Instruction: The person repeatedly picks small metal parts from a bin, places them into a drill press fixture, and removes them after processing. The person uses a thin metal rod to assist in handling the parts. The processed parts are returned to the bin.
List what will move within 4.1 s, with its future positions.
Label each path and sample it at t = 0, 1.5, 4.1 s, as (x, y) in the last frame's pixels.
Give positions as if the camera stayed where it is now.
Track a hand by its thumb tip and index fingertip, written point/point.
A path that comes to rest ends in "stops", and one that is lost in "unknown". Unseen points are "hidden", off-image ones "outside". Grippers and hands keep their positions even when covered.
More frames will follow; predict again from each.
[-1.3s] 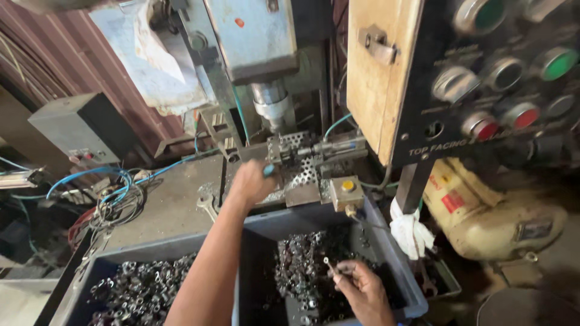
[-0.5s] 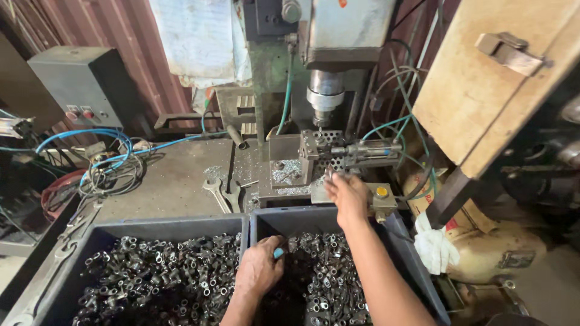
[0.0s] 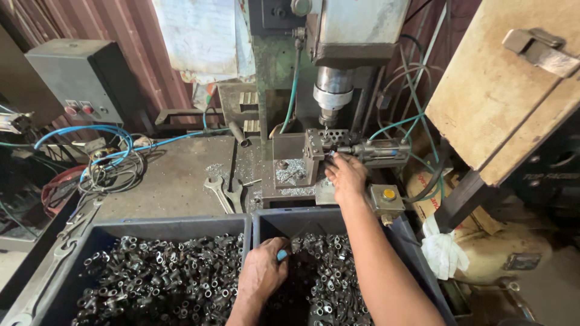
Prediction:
right hand: (337, 157)/(337, 156) (379, 188)/(383, 181) (365, 292)/(370, 276)

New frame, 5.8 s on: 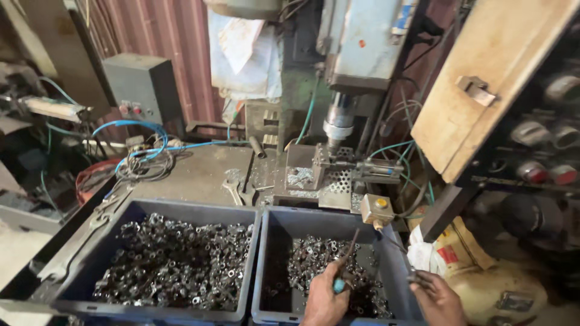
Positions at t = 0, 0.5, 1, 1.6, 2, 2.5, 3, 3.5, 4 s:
thin metal rod with blue handle: (346, 260) (325, 189) (339, 168) (291, 241) (296, 243) (297, 240) (297, 240) (294, 237) (238, 232)
small metal eyelet part: (416, 276) (384, 279) (380, 283) (374, 259) (338, 188) (344, 190) (339, 171) (335, 164) (335, 164)
left hand: (344, 284)/(344, 262) (314, 200)/(318, 194) (322, 175)/(320, 174) (282, 249)/(284, 237) (287, 253)/(289, 243) (289, 250)/(291, 240) (288, 249)/(291, 239) (287, 247)/(289, 238) (242, 238)/(240, 226)
right hand: (411, 286)/(415, 272) (386, 291)/(390, 281) (384, 295)/(384, 288) (382, 263)/(378, 260) (344, 185)/(343, 187) (354, 192)/(356, 189) (344, 173)/(346, 172) (372, 211)/(378, 195) (379, 255)/(393, 231)

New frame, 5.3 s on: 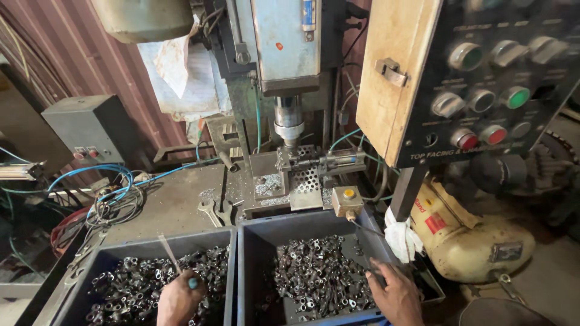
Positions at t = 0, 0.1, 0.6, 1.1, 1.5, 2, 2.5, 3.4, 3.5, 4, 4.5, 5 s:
thin metal rod with blue handle: (177, 263) (166, 271) (304, 295) (261, 265) (268, 266) (274, 274) (272, 253) (292, 181) (286, 204) (202, 283) (206, 285) (208, 290)
small metal eyelet part: (297, 164) (297, 164) (297, 164) (297, 164) (297, 164) (297, 164) (297, 164) (299, 179) (304, 216) hidden hidden hidden
small metal eyelet part: hidden (198, 277) (319, 290) (392, 253) (392, 255) (397, 261) (380, 254) (380, 255) (379, 256) (346, 228) (301, 172) (299, 166)
left hand: (201, 284)/(198, 280) (206, 278)/(202, 279) (316, 312)/(319, 299) (268, 298)/(274, 276) (269, 304)/(270, 264) (271, 299)/(273, 267) (270, 267)/(273, 252) (290, 192)/(285, 190) (278, 216)/(277, 207) (202, 307)/(201, 283) (205, 314)/(207, 287) (207, 319)/(207, 292)
right hand: (369, 275)/(374, 259) (362, 278)/(366, 262) (331, 289)/(318, 284) (389, 261)/(389, 253) (394, 267)/(394, 257) (401, 265)/(406, 255) (385, 261)/(385, 256) (386, 267)/(384, 261) (385, 267)/(383, 260) (364, 235)/(359, 228) (316, 170)/(317, 170) (316, 169)/(317, 168)

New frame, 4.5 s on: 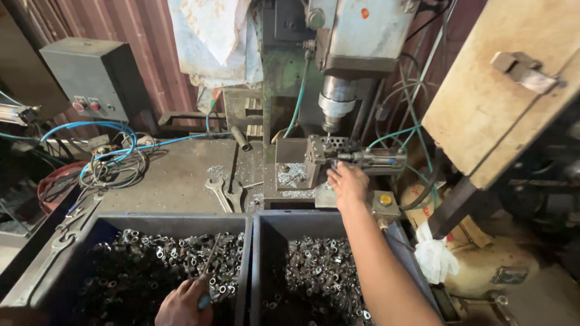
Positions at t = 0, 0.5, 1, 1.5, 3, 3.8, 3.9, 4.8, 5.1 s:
thin metal rod with blue handle: (208, 269) (210, 274) (210, 270) (208, 272) hidden hidden hidden (198, 256) (299, 272)
small metal eyelet part: hidden hidden hidden hidden hidden hidden hidden (228, 279) (318, 284)
left hand: (205, 300)/(209, 271) (205, 304)/(208, 276) (206, 295)/(206, 273) (203, 294)/(205, 273) (310, 281)/(329, 268) (221, 293)/(231, 288) (193, 303)/(203, 297) (233, 285)/(222, 281) (306, 321)/(310, 295)
right hand: (340, 164)/(341, 164) (340, 163)/(341, 162) (332, 165)/(331, 161) (379, 201)/(383, 185) (391, 297)/(397, 280) (389, 291)/(396, 274) (389, 291)/(395, 274) (347, 304)/(342, 287) (335, 283)/(322, 273)

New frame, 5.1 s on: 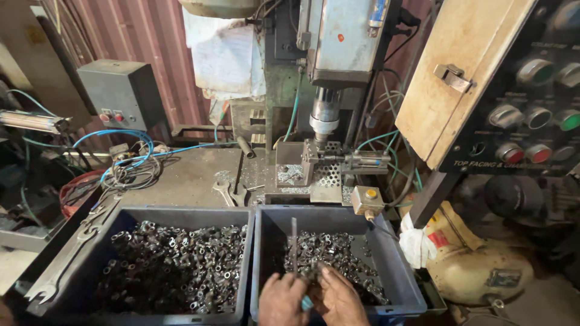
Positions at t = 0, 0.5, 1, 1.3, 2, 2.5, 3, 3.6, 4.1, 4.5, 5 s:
thin metal rod with blue handle: (295, 261) (282, 263) (282, 274) (281, 276) (288, 272) (290, 271) (287, 271) (280, 269) (279, 264) (272, 268) (277, 272)
small metal eyelet part: (322, 158) (322, 158) (322, 158) (325, 161) (287, 211) (279, 193) (281, 194) (286, 191) stops
small metal eyelet part: (314, 273) (342, 250) (332, 186) (332, 185) hidden hidden hidden hidden (367, 271) (369, 272) (350, 212)
left hand: (302, 304)/(305, 281) (284, 305)/(289, 283) (288, 313)/(290, 288) (288, 306)/(290, 291) (295, 311)/(294, 288) (300, 320)/(295, 287) (297, 320)/(294, 286) (291, 304)/(287, 282) (275, 299)/(272, 264) (267, 297)/(268, 266) (274, 306)/(273, 272)
right hand: (329, 274)/(318, 265) (349, 236)/(340, 237) (334, 168)/(332, 174) (331, 163)/(331, 169) (305, 215)/(303, 213) (281, 196)/(286, 191) (282, 197)/(286, 193) (293, 203)/(301, 190) (374, 281)/(370, 263) (367, 283)/(364, 268) (350, 211)/(348, 209)

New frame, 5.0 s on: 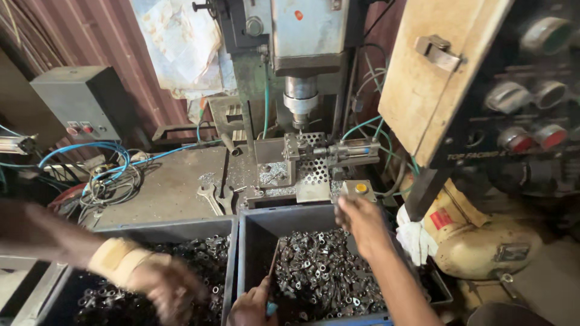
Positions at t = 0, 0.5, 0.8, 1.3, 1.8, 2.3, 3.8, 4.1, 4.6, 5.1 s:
thin metal rod with blue handle: (272, 274) (285, 301) (285, 303) (287, 300) (286, 298) (285, 296) hidden (205, 268) hidden hidden
small metal eyelet part: (341, 206) (315, 164) (315, 161) (314, 160) (312, 156) (310, 156) (304, 150) stops
left hand: (271, 310)/(267, 274) (276, 312)/(280, 294) (277, 313)/(281, 298) (280, 307)/(280, 301) (282, 305)/(282, 295) (278, 302)/(281, 290) (190, 263)/(188, 255) (205, 287)/(203, 285) (199, 290)/(199, 291) (200, 288)/(198, 287)
right hand: (341, 204)/(339, 202) (320, 159)/(321, 159) (320, 156)/(323, 157) (321, 157)/(323, 158) (318, 153)/(319, 156) (314, 156)/(317, 155) (373, 273)/(381, 251) (378, 271)/(385, 251) (363, 280)/(372, 261) (365, 279)/(372, 262)

